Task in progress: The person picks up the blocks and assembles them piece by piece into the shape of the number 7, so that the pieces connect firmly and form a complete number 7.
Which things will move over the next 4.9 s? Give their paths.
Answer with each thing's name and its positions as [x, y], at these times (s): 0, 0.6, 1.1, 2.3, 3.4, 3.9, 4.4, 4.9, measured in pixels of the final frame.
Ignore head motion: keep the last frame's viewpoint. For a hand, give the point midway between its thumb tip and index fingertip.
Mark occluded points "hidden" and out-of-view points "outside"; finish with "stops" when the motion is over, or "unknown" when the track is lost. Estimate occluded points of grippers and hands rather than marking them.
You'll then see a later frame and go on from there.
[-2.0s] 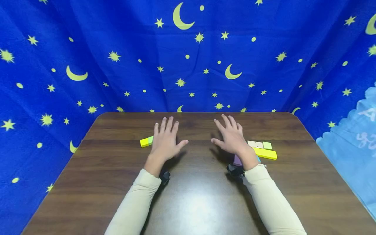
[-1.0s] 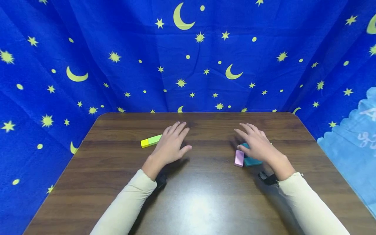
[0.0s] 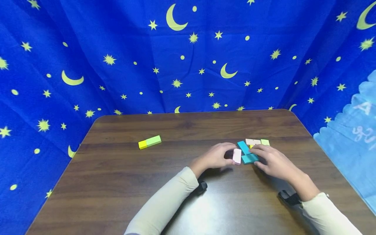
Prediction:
plain pink block: [237, 156] [237, 157] [236, 158] [218, 177] [212, 181] stops
teal block: [250, 159] [249, 159] [249, 159] [249, 159] [249, 159] [246, 161] [240, 162] [236, 163]
left hand: [235, 155] [237, 158] [235, 159] [217, 180] [207, 187] stops
right hand: [250, 157] [249, 162] [249, 161] [248, 161] [247, 161] [245, 163] [239, 164] [233, 163]

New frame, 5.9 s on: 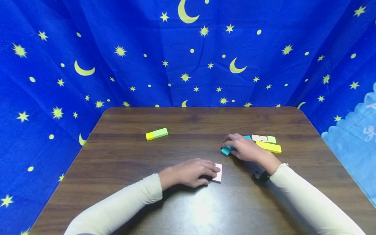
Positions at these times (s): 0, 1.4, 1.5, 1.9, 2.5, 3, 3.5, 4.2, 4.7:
teal block: [227, 149] [221, 156] stops
right hand: [225, 149] [218, 155] [217, 156] [217, 156] [216, 157] [217, 154] [223, 152] [221, 156] [220, 158]

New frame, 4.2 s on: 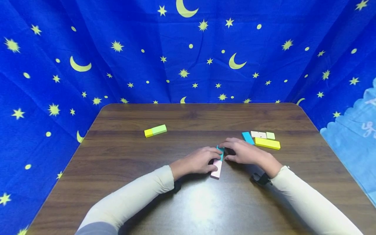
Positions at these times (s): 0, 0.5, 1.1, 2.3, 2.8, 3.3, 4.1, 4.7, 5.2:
teal block: [248, 138] [248, 138] [248, 138] [246, 139] [245, 142] [241, 141] [231, 139] [222, 142] [220, 142]
right hand: [220, 153] [219, 155] [240, 144] [247, 142] [242, 143] [239, 142] [227, 139] [219, 143] [218, 144]

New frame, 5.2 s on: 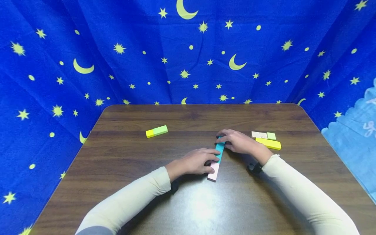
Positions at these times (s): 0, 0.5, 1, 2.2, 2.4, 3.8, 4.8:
right hand: [218, 144] [218, 145] [218, 144] [219, 144] [219, 143] [261, 134] [260, 144]

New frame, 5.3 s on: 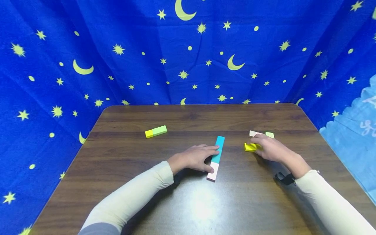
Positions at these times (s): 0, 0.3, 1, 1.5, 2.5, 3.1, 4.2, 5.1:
long yellow block: [254, 148] [248, 146] [234, 137] [228, 131] [226, 130] stops
right hand: [251, 147] [244, 146] [233, 136] [228, 129] [224, 130] [222, 130] [225, 128] [257, 132]

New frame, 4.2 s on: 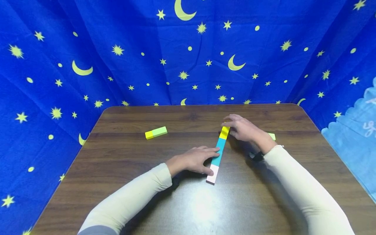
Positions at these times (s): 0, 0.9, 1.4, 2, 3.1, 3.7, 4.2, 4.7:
small light green block: [271, 136] [271, 136] hidden hidden [273, 133] [249, 121] [235, 119] [233, 119]
right hand: [225, 128] [258, 133] [254, 135] [254, 135] [270, 132] [248, 119] [233, 118] [232, 118]

